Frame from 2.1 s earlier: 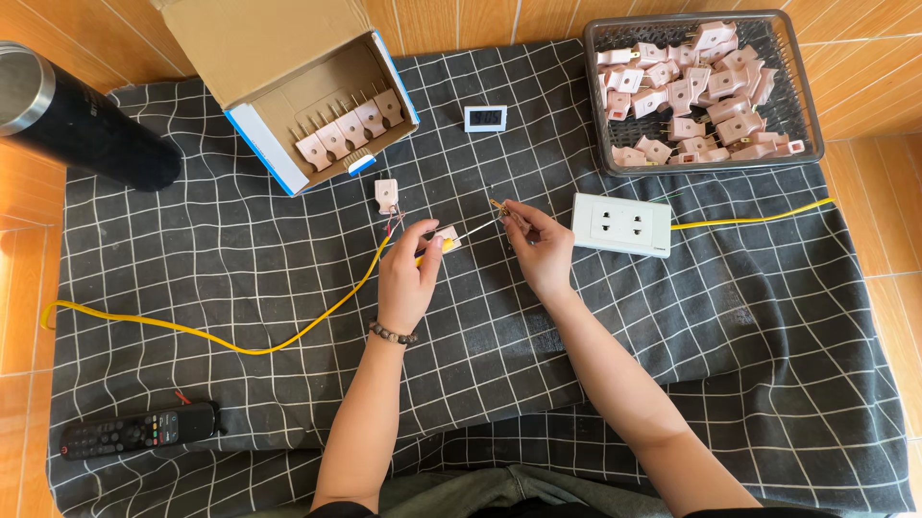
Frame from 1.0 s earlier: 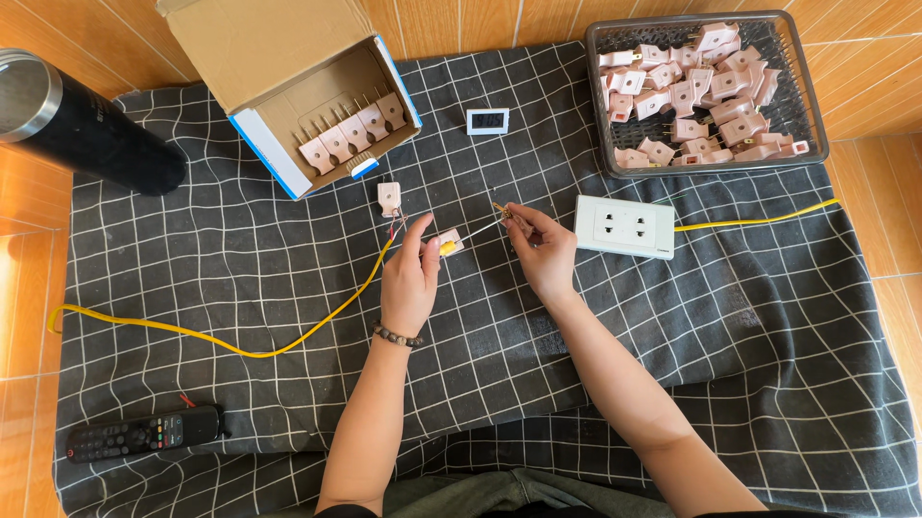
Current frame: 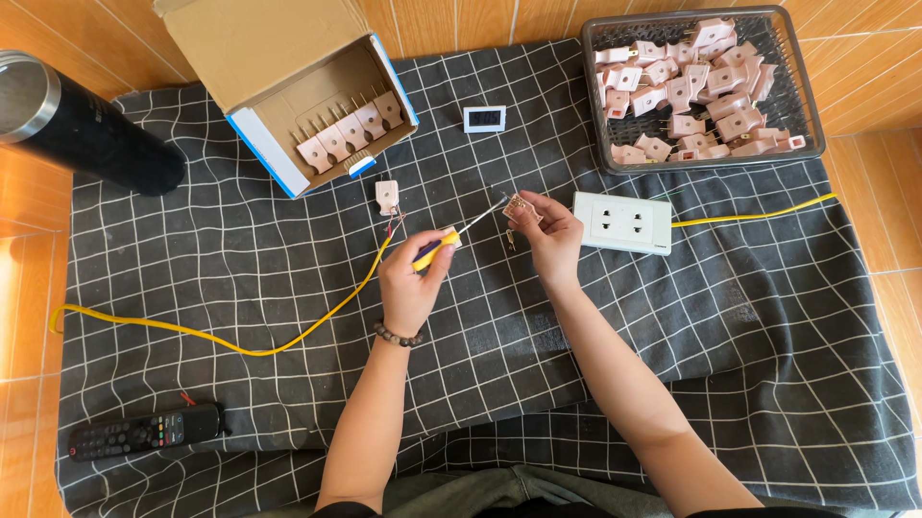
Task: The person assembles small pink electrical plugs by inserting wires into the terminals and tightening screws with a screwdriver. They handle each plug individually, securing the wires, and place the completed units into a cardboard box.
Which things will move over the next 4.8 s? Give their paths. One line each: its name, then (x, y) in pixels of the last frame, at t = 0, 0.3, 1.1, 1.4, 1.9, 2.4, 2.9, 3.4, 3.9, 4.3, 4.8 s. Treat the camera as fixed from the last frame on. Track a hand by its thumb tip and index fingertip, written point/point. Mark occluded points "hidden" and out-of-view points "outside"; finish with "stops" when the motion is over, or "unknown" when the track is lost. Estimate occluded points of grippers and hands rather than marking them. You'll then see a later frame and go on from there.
left hand: (455, 244)/(447, 233) (462, 249)/(453, 237) (430, 236)/(439, 241) (439, 239)/(445, 243) (448, 246)/(449, 240) (455, 245)/(451, 236) (449, 241)/(445, 238) stops

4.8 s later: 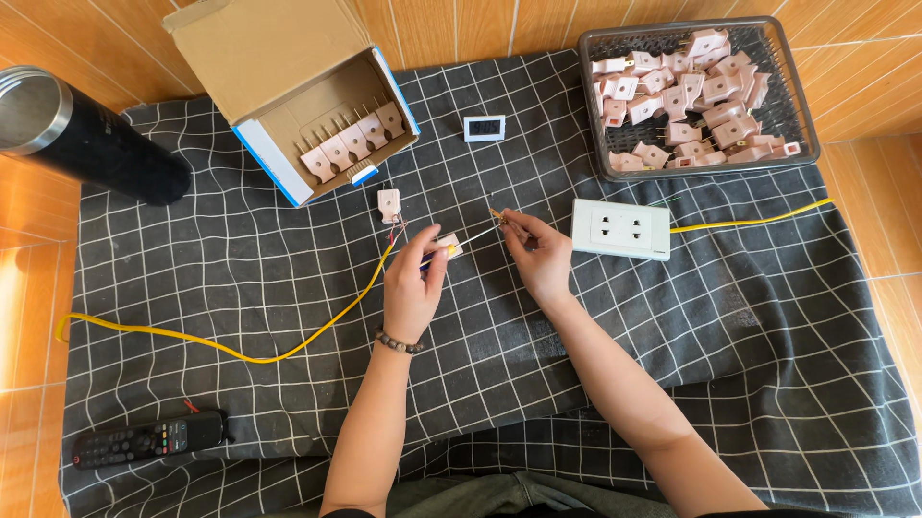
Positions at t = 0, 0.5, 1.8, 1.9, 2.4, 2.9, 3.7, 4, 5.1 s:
yellow and blue screwdriver: (455, 248) (452, 247) (443, 243) (440, 248) (483, 293) (465, 269) (455, 262) (455, 262) (464, 255)
pink plug body with prongs: (507, 223) (510, 221) (533, 212) (526, 219) (520, 218) (504, 225) (484, 244) (483, 246) (522, 211)
small brass plug pin: (510, 245) (510, 245) (510, 245) (510, 245) (498, 251) (485, 258) (469, 243) (470, 247) (505, 203)
left hand: (444, 251)/(439, 226) (441, 247)/(438, 224) (441, 247)/(439, 244) (453, 251)/(439, 251) (482, 281)/(487, 271) (477, 266)/(478, 260) (453, 256)/(465, 247) (453, 256)/(467, 249) (468, 257)/(467, 244)
right hand: (506, 227)/(507, 209) (507, 226)/(507, 208) (532, 211)/(534, 196) (523, 221)/(522, 204) (519, 214)/(518, 201) (503, 224)/(501, 206) (478, 258)/(473, 226) (478, 260)/(474, 231) (513, 218)/(523, 195)

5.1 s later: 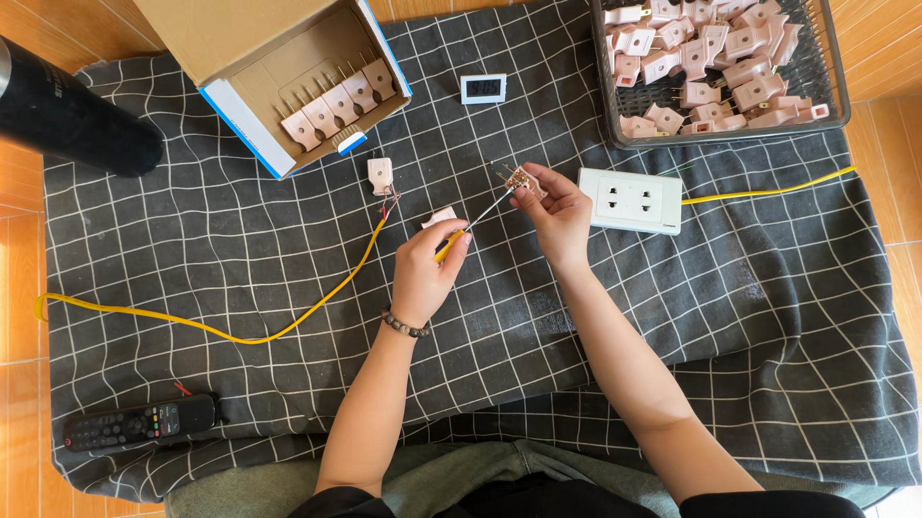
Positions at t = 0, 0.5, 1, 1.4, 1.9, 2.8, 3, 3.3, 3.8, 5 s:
pink plug body with prongs: (526, 183) (516, 191) (512, 196) (513, 193) stops
small brass plug pin: (507, 174) (500, 178) (495, 183) (496, 181) (504, 178) (503, 178) (500, 180) (501, 179) (500, 179) (484, 180)
left hand: (468, 235)/(467, 221) (463, 234)/(455, 232) (455, 232)/(422, 199) (442, 230)/(423, 197) (451, 235)/(441, 197) (453, 235)/(449, 197) (448, 227)/(442, 187) (449, 233)/(432, 192) (454, 230)/(439, 193) (450, 230)/(436, 200)
right hand: (516, 191)/(527, 166) (512, 198)/(515, 173) (508, 201)/(508, 176) (510, 200)/(510, 176) stops

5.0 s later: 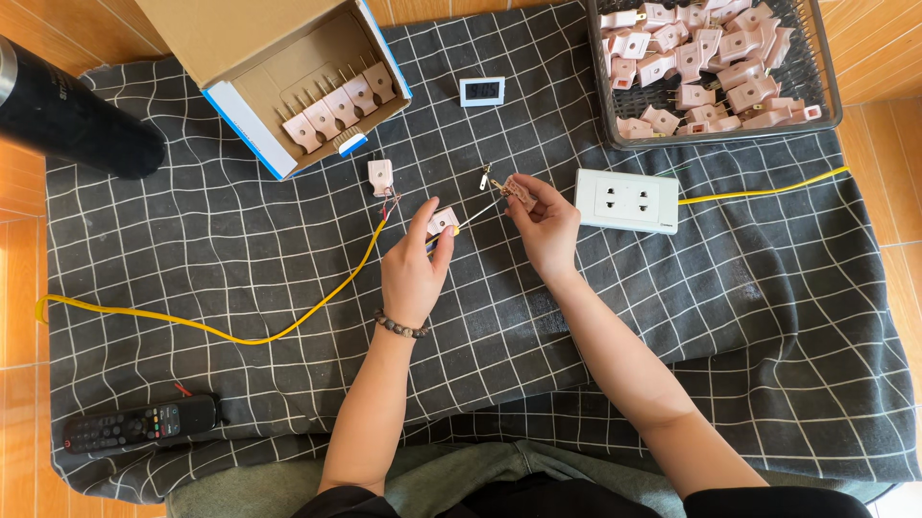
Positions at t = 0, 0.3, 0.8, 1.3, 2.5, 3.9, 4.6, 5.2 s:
yellow and blue screwdriver: (455, 230) (456, 228) (457, 225) (456, 229) (483, 255) (476, 249) stops
pink plug body with prongs: (519, 193) (519, 193) (520, 194) (520, 195) (553, 173) (492, 215) (491, 217) (507, 205)
small brass plug pin: (483, 180) (483, 180) (483, 180) (483, 180) (483, 180) (468, 214) (472, 211) (483, 200)
left hand: (450, 229)/(436, 200) (452, 229)/(444, 195) (451, 232)/(449, 198) (456, 231)/(439, 190) (482, 259)/(488, 236) (457, 221)/(467, 211) (459, 224)/(474, 215) (432, 212)/(437, 191)
right hand: (511, 199)/(516, 176) (511, 199)/(516, 175) (512, 198)/(515, 175) (512, 198)/(515, 175) (542, 178)/(554, 153) (488, 227)/(484, 200) (483, 225)/(480, 203) (502, 197)/(500, 189)

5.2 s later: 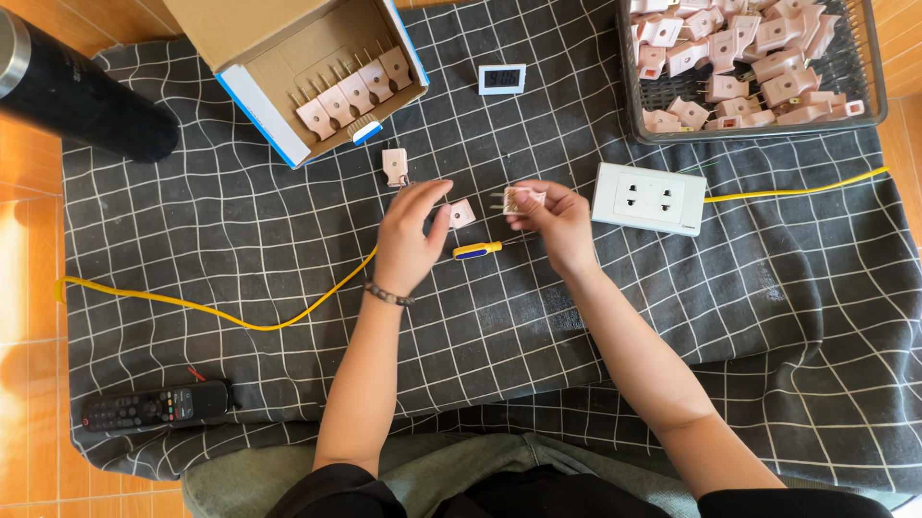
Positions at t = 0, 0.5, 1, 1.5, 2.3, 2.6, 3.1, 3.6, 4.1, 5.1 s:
pink plug body with prongs: (523, 200) (512, 197) (495, 209) (492, 202) (496, 208) (498, 204) (493, 212) (555, 166) (567, 160) (538, 175)
pink plug cover half: (460, 214) (448, 195) (468, 204) (483, 208) (493, 209) (497, 204) (493, 213) (554, 166) (567, 160) (538, 176)
left hand: (446, 206)/(452, 184) (453, 204)/(442, 184) (479, 213)/(461, 186) (497, 216)/(476, 190) (498, 219)/(486, 198) (495, 220)/(478, 182) (492, 214)/(494, 187) (412, 188)/(414, 177) (513, 213)/(513, 205) (376, 228)/(376, 219)
right hand: (518, 192)/(516, 184) (529, 185)/(514, 184) (508, 210)/(496, 188) (500, 213)/(495, 181) (492, 221)/(494, 186) (498, 206)/(495, 185) (487, 221)/(484, 197) (555, 170)/(559, 150) (567, 163)/(570, 145) (531, 189)/(540, 160)

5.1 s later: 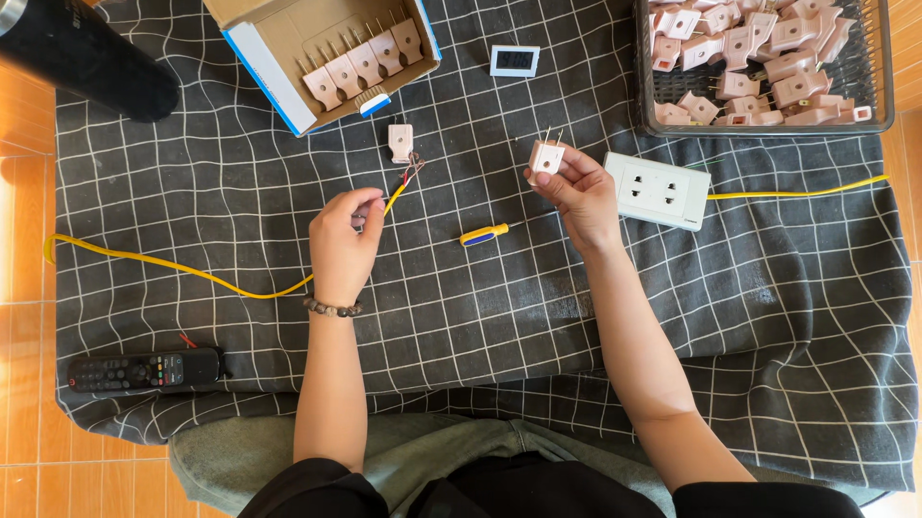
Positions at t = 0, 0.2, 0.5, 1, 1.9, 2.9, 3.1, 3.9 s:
yellow and blue screwdriver: (497, 230) (497, 230) (497, 230) (497, 230) (476, 196) stops
pink plug body with prongs: (546, 160) (551, 163) (610, 169) (594, 174) (532, 165) (525, 169) stops
pink plug cover half: (546, 160) (551, 163) (610, 169) (594, 174) (532, 165) (523, 169) stops
left hand: (380, 202)/(381, 193) (389, 206)/(389, 195) (396, 210)/(396, 198) (470, 240)/(475, 217) (471, 215)/(466, 202) (465, 206)/(464, 200) (468, 212)/(476, 185) (466, 212)/(480, 182)
right hand: (539, 173)/(549, 144) (553, 166)/(552, 148) (615, 191)/(587, 152) (605, 188)/(582, 157) (522, 180)/(534, 155) (513, 184)/(532, 157) stops

